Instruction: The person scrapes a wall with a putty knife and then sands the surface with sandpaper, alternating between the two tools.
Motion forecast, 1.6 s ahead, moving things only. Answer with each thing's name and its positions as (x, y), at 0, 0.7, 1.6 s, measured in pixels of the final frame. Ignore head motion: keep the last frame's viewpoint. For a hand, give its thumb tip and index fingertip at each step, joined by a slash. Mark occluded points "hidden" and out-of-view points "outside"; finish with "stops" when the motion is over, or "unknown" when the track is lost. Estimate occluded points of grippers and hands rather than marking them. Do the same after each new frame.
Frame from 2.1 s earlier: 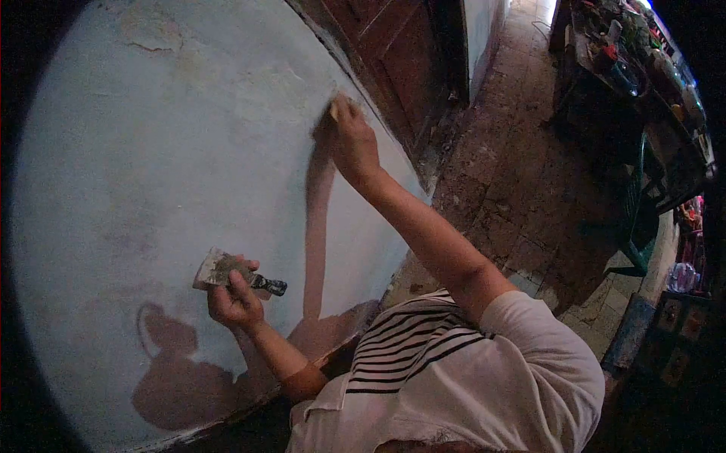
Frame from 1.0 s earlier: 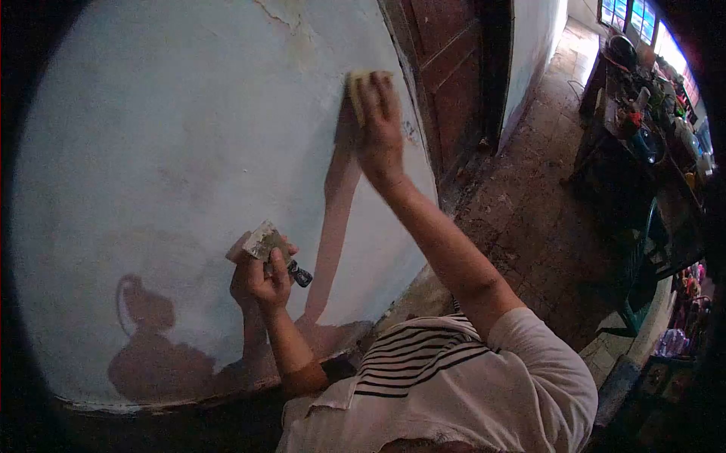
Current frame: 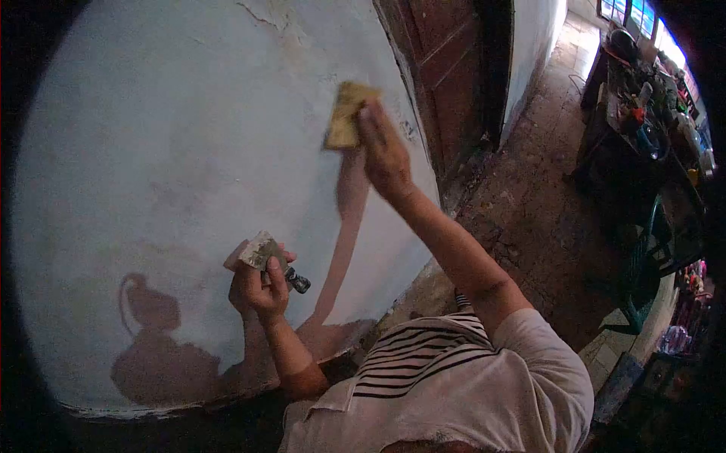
yellow-backed sandpaper sheet: (351, 116) (374, 93) (331, 139)
right hand: (369, 136)/(361, 108) (372, 113)/(369, 83) (349, 155)/(324, 134)

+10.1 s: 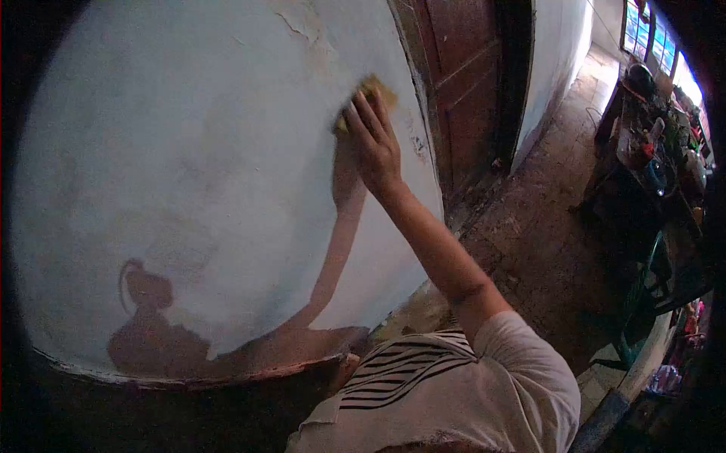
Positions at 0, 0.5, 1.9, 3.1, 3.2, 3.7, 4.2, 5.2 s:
metal putty knife with black handle: hidden (357, 337) (384, 239) (355, 275) (357, 276) (364, 281) (362, 283) (363, 288)
yellow-backed sandpaper sheet: (365, 105) (408, 179) (402, 202) (398, 108) (370, 118) (342, 138) (355, 171) (391, 128)
right hand: (356, 128)/(349, 102) (414, 185)/(412, 169) (408, 206)/(404, 195) (384, 135)/(381, 115) (362, 146)/(355, 127) (354, 150)/(342, 133) (365, 184)/(353, 169) (384, 159)/(383, 130)

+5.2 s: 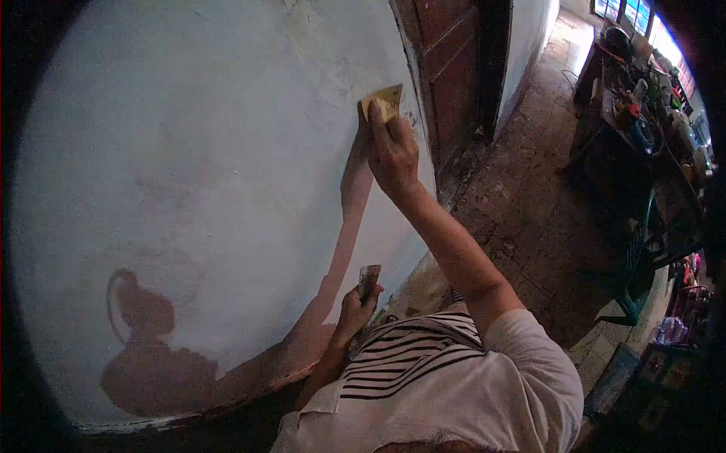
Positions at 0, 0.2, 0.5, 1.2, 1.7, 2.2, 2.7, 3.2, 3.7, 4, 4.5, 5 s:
yellow-backed sandpaper sheet: (382, 104) (379, 135) (381, 119) (383, 97) (383, 109) (386, 75) (387, 91) (377, 74) (361, 58) (359, 76) (349, 54) (391, 168)
right hand: (376, 142)/(374, 108) (375, 153)/(370, 122) (375, 142)/(374, 113) (377, 132)/(375, 97) (378, 128)/(375, 99) (382, 107)/(377, 72) (384, 121)/(378, 85) (374, 112)/(366, 78) (359, 97)/(348, 60) (360, 110)/(347, 72) (343, 97)/(327, 54) (391, 184)/(383, 160)

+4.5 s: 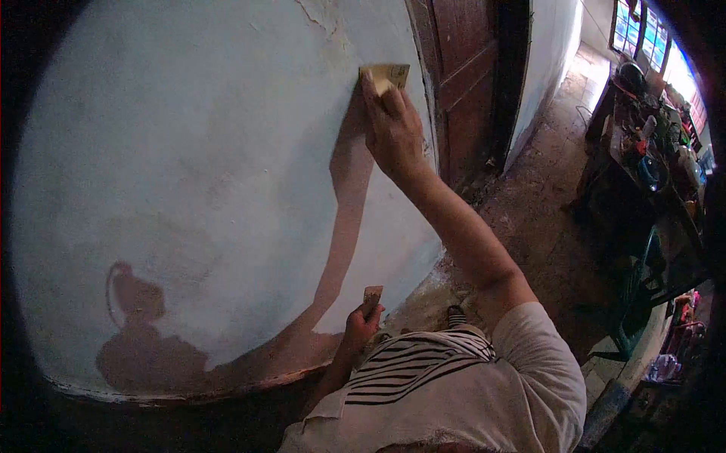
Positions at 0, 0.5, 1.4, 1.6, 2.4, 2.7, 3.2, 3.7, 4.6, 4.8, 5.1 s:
metal putty knife with black handle: (370, 305) (364, 302) (363, 279) (363, 279) (365, 278) (372, 280) (374, 273) (376, 293) (358, 367) stops
yellow-backed sandpaper sheet: (383, 79) (407, 184) (395, 277) (400, 277) (394, 257) (414, 276) (411, 263) (425, 179) hidden hidden hidden
left hand: (379, 305)/(381, 307) (374, 299)/(379, 300) (376, 269)/(371, 269) (380, 269)/(375, 270) (381, 266)/(386, 270) (387, 266)/(387, 269) (387, 254)/(394, 258) (383, 273)/(392, 277) (359, 353)/(369, 358) stops
right hand: (373, 117)/(366, 77) (406, 198)/(402, 176) (401, 256)/(401, 243) (403, 259)/(402, 258) (409, 278)/(400, 268) (421, 267)/(423, 239) (424, 271)/(401, 255) (432, 187)/(413, 168) unknown

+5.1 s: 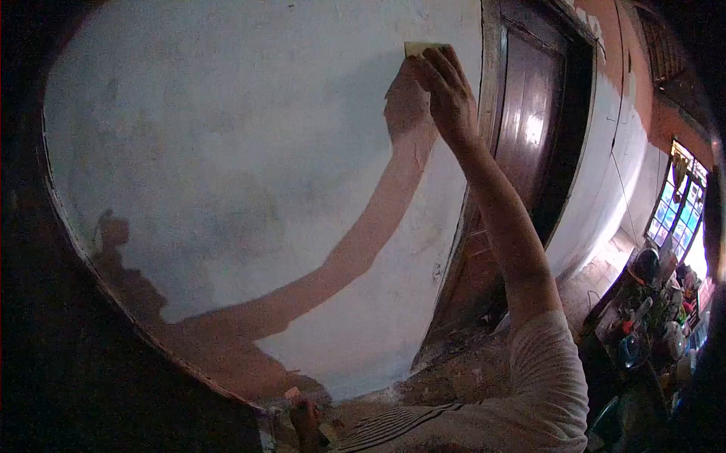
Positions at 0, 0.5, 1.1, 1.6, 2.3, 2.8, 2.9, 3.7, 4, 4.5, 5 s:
metal putty knife with black handle: (299, 405) (315, 398) (323, 397) (321, 399) (320, 403) (327, 402) stops
yellow-backed sandpaper sheet: (424, 61) (439, 36) (407, 114) (458, 79) (450, 69) (391, 117) (425, 82) (451, 85) (446, 90) (421, 112) (419, 113)
left hand: (308, 396)/(313, 403) (322, 390)/(329, 399) (328, 388)/(335, 396) (329, 390)/(334, 397) (329, 398)/(333, 403) (336, 393)/(341, 400) stops
right hand: (434, 68)/(422, 52) (439, 61)/(424, 40) (432, 134)/(412, 117) (453, 106)/(443, 82) (449, 96)/(438, 72) (421, 126)/(403, 108) (437, 107)/(423, 84) (450, 110)/(438, 87) (446, 116)/(434, 91) (438, 131)/(426, 109) (436, 136)/(420, 118)

